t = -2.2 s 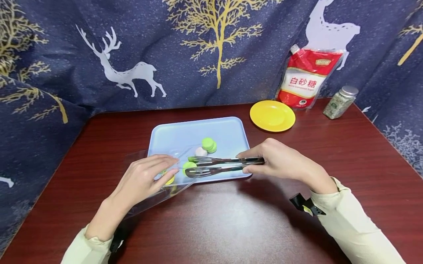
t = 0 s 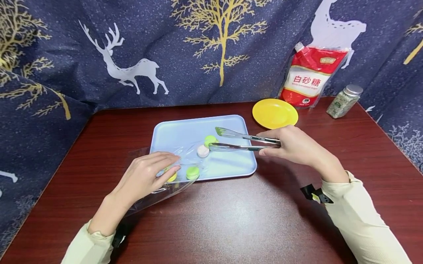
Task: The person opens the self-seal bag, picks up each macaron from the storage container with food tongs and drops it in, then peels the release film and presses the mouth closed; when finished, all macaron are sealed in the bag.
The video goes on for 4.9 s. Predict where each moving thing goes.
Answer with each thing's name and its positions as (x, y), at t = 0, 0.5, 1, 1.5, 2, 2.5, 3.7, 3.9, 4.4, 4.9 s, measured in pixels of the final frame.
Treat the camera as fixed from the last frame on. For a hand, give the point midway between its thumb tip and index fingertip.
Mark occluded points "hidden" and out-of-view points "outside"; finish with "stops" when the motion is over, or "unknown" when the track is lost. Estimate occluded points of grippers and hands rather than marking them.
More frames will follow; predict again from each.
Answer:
metal food tongs: (245, 142) (238, 143) (239, 143) (240, 143) (244, 140) (246, 142) (238, 153) (234, 154) (226, 159) (217, 162)
green macaron: (210, 140) (210, 140) (210, 139) (211, 139) (215, 137) (215, 140) (205, 154) (202, 154) (195, 161) (187, 163)
right hand: (258, 148) (251, 148) (250, 148) (252, 147) (258, 146) (260, 148) (252, 156) (249, 157) (241, 162) (229, 164)

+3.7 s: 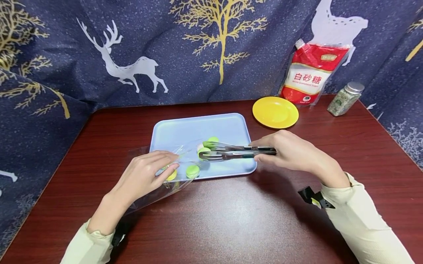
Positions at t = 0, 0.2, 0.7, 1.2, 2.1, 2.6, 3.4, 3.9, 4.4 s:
metal food tongs: (238, 152) (234, 153) (226, 158) (216, 161) (218, 157) (233, 153) (247, 141) (247, 140) (242, 144)
green macaron: (204, 153) (201, 153) (195, 160) (186, 162) (183, 167) stops
right hand: (252, 155) (249, 155) (241, 161) (229, 163) (230, 160) (247, 156) (261, 147) (258, 148) (256, 149)

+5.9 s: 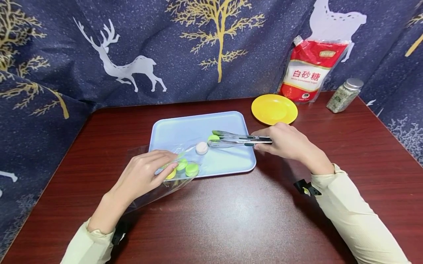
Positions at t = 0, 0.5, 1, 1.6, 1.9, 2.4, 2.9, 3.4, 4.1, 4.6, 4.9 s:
metal food tongs: (240, 140) (251, 135) (252, 140) (243, 149) (237, 153) (231, 157) (227, 160) (219, 162) (215, 164) (223, 158) (233, 155)
green macaron: (214, 139) (221, 136) (218, 141) (209, 152) (204, 157) (199, 162) (193, 165) (185, 168) (181, 173) stops
right hand: (253, 145) (264, 142) (265, 146) (257, 153) (252, 156) (247, 158) (241, 160) (233, 163) (229, 166) (238, 161) (249, 158)

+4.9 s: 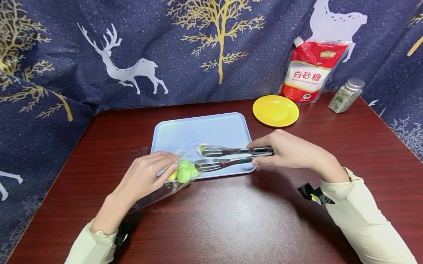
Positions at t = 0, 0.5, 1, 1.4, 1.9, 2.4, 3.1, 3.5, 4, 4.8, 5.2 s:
metal food tongs: (234, 155) (245, 148) (243, 146) (238, 147) (229, 150) (229, 150) (234, 149) (237, 148) (244, 146) (250, 144) (248, 144)
pale pink macaron: (202, 149) (202, 149) (202, 149) (202, 149) (202, 149) (204, 149) (207, 149) (210, 149) (213, 150) (210, 149) (201, 137)
right hand: (250, 159) (259, 152) (256, 150) (251, 151) (242, 153) (241, 153) (247, 152) (250, 152) (257, 152) (263, 150) (261, 149)

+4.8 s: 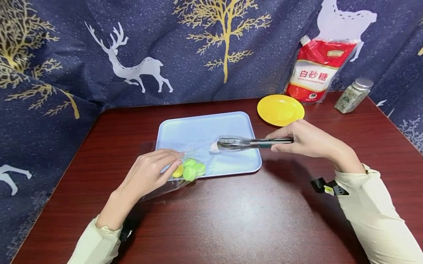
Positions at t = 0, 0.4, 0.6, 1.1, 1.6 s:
metal food tongs: (254, 143) (253, 144) (249, 139) (234, 138) (231, 138)
pale pink macaron: (215, 148) (206, 135) stops
right hand: (268, 149) (266, 149) (260, 145) (249, 142) (244, 141)

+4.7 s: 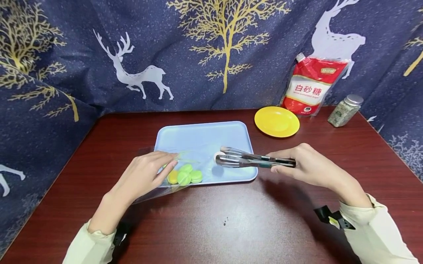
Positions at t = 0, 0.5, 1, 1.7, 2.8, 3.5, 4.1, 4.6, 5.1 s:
metal food tongs: (254, 161) (243, 165) (229, 167) (216, 166) (231, 164) (290, 152) (284, 157) stops
pale pink macaron: (219, 158) (207, 163) (195, 166) hidden hidden hidden hidden hidden hidden
left hand: (176, 161) (178, 162) (180, 163) (182, 162) (179, 161) (182, 163) (179, 160) (190, 174) (185, 169)
right hand: (269, 167) (256, 171) (243, 170) (227, 169) (246, 169) (302, 161) (297, 163) stops

